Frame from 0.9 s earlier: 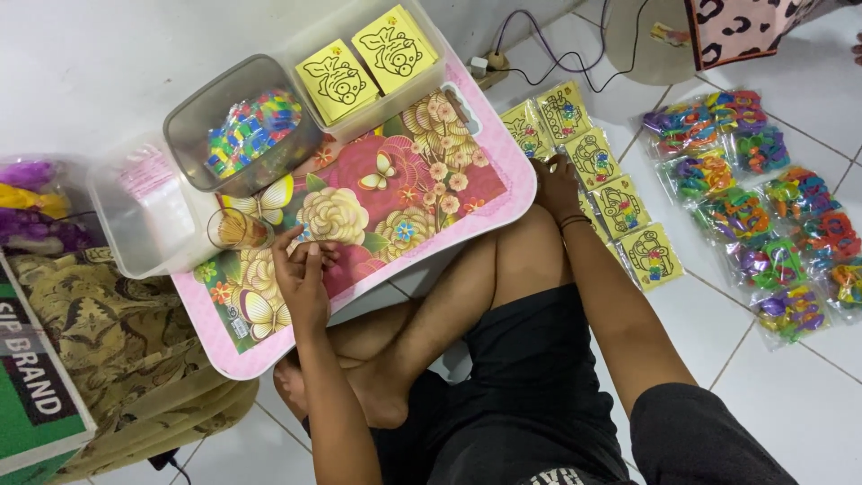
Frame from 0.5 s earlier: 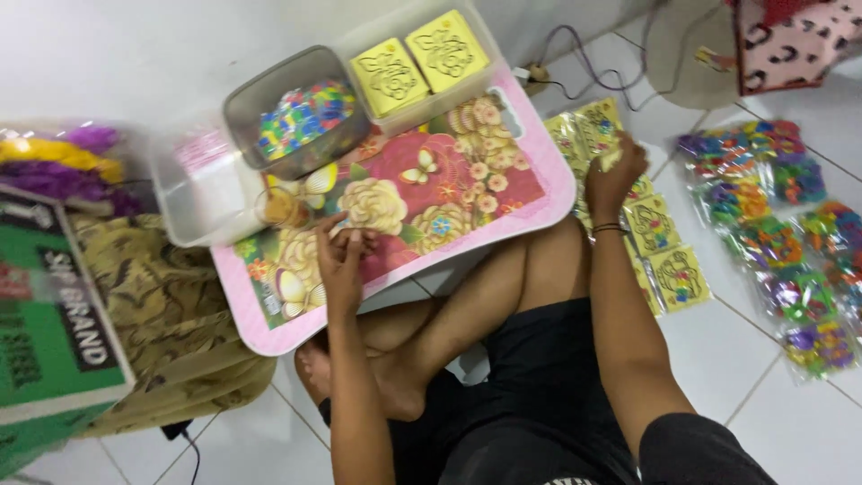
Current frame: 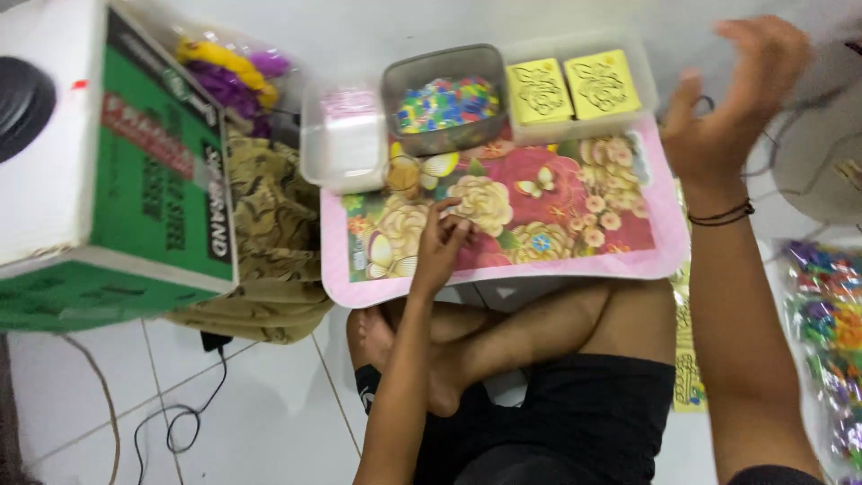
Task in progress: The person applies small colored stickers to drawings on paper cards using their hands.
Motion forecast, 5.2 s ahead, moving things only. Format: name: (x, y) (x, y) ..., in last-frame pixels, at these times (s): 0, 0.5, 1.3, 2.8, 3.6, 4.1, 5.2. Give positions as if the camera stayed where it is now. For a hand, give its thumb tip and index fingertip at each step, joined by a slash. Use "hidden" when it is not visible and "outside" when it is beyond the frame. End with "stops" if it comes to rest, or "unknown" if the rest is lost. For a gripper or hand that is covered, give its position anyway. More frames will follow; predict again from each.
small clear plastic bag: hidden hidden (350, 146) (475, 217) (496, 200) (485, 215) (492, 218)
left hand: (466, 225)/(460, 200) (459, 220)/(452, 197) (462, 224)/(457, 194) (443, 222)/(472, 213) (463, 226)/(473, 210) (469, 236)/(473, 235) (481, 243)/(473, 241)
right hand: (682, 78)/(711, 29) (387, 156)/(380, 154) (364, 162)/(373, 159) (507, 213)/(493, 189) (517, 161)/(527, 130) (495, 191)/(496, 168) (504, 202)/(496, 165)

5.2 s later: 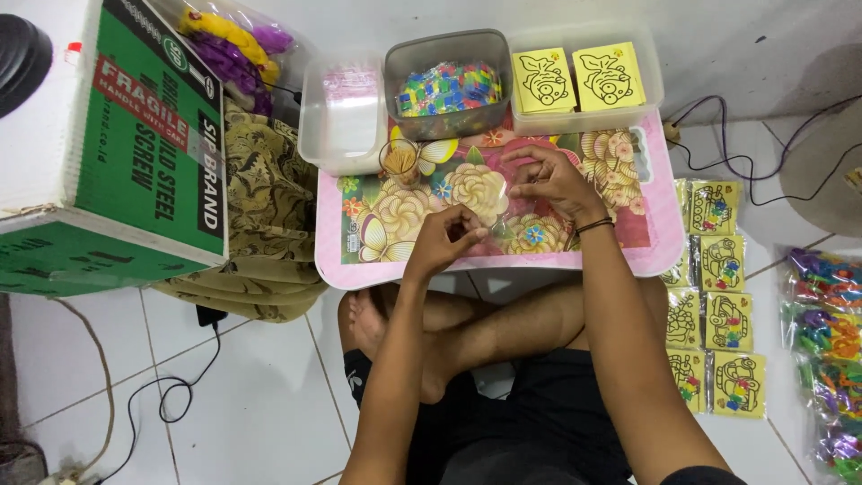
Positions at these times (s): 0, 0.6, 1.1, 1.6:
small clear plastic bag: (498, 207) (504, 207) (499, 194) (503, 168)
left hand: (486, 232)/(478, 230) (487, 223)/(487, 225) (481, 213)/(471, 209) (487, 194)/(487, 193)
right hand: (511, 193)/(505, 155) (511, 182)/(501, 154) (537, 145)/(533, 161) (581, 152)/(516, 158)

